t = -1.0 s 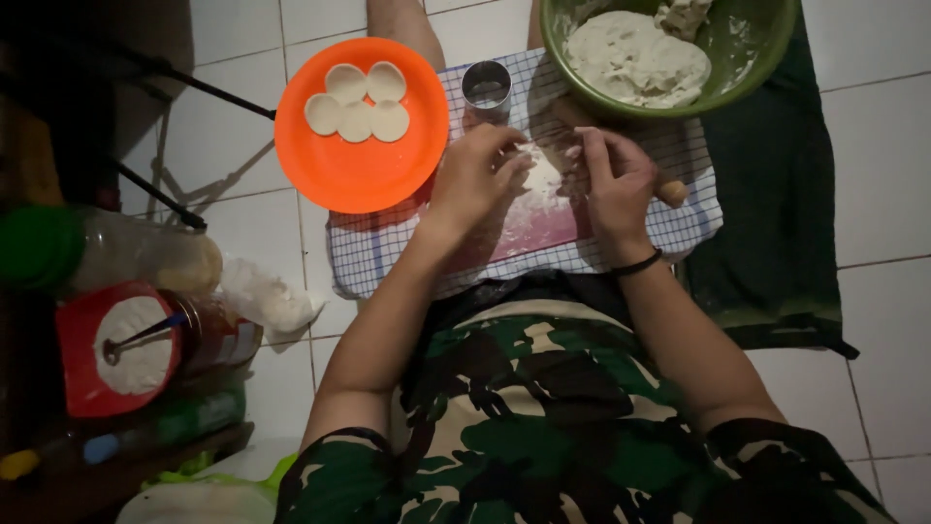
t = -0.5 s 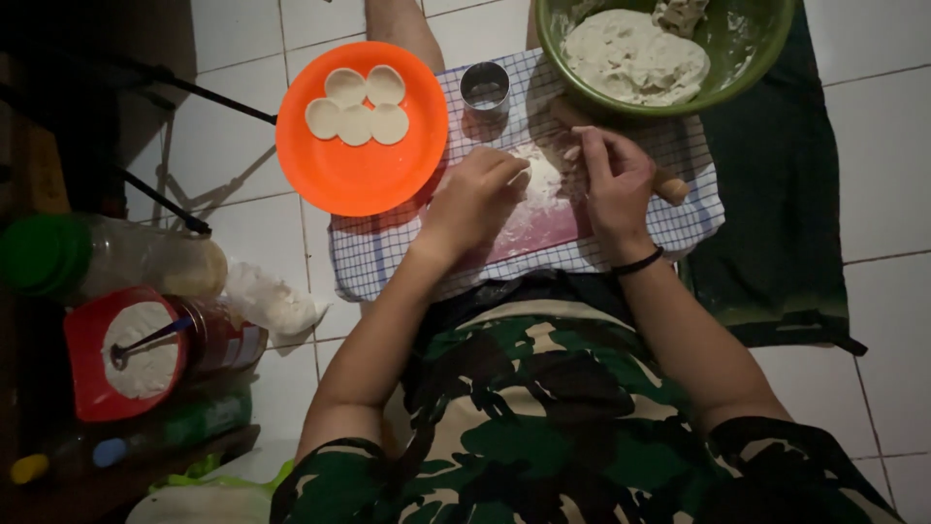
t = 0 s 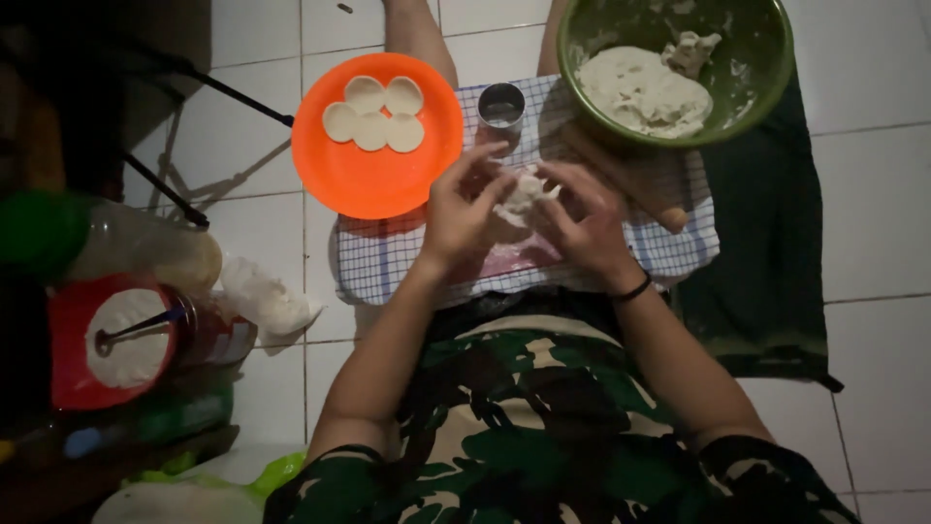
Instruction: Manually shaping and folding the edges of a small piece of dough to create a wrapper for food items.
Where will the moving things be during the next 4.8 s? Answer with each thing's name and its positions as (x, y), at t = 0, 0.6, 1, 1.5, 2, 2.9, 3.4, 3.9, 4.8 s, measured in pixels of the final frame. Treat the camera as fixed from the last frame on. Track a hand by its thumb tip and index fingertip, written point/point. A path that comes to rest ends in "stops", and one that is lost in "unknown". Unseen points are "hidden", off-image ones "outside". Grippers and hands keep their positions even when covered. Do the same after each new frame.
small flat dough round: (521, 196) (503, 200) (515, 206) (505, 211) (506, 199) (505, 198) (509, 213) (507, 201) (513, 209)
left hand: (515, 181)/(506, 146) (492, 205)/(495, 198) (515, 218)/(510, 198) (491, 213)/(498, 207) (508, 212)/(495, 191) (511, 213)/(498, 193) (497, 216)/(500, 207) (498, 208)/(496, 193) (510, 220)/(502, 215)
right hand: (533, 196)/(536, 172) (504, 213)/(511, 191) (521, 211)/(526, 201) (511, 214)/(516, 206) (517, 203)/(517, 194) (513, 206)/(516, 195) (512, 212)/(515, 202) (520, 200)/(523, 191) (516, 206)/(521, 203)

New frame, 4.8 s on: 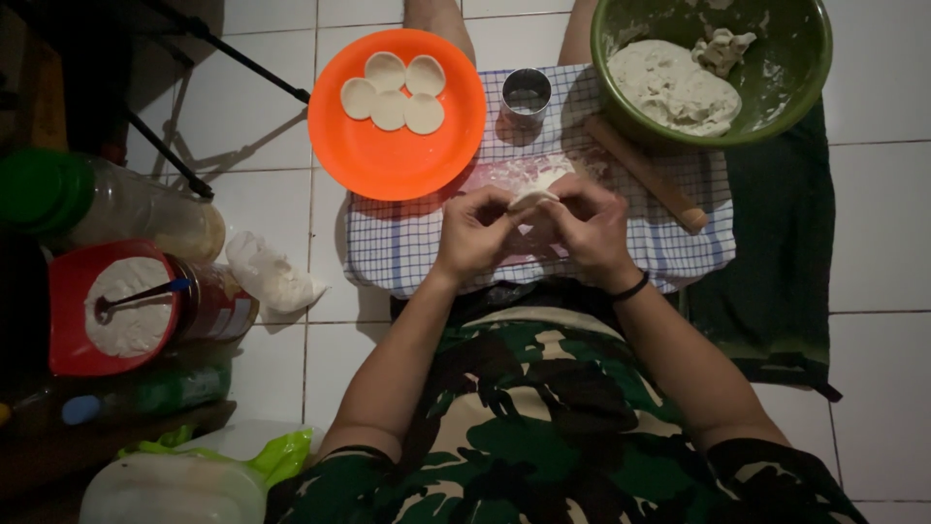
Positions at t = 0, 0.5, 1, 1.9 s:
left hand: (528, 213)/(520, 207) (521, 197)/(522, 186) (522, 201)/(521, 190) (515, 204)/(517, 201)
right hand: (537, 200)/(543, 196) (530, 203)/(536, 178) (533, 204)/(534, 197) (533, 204)/(539, 203)

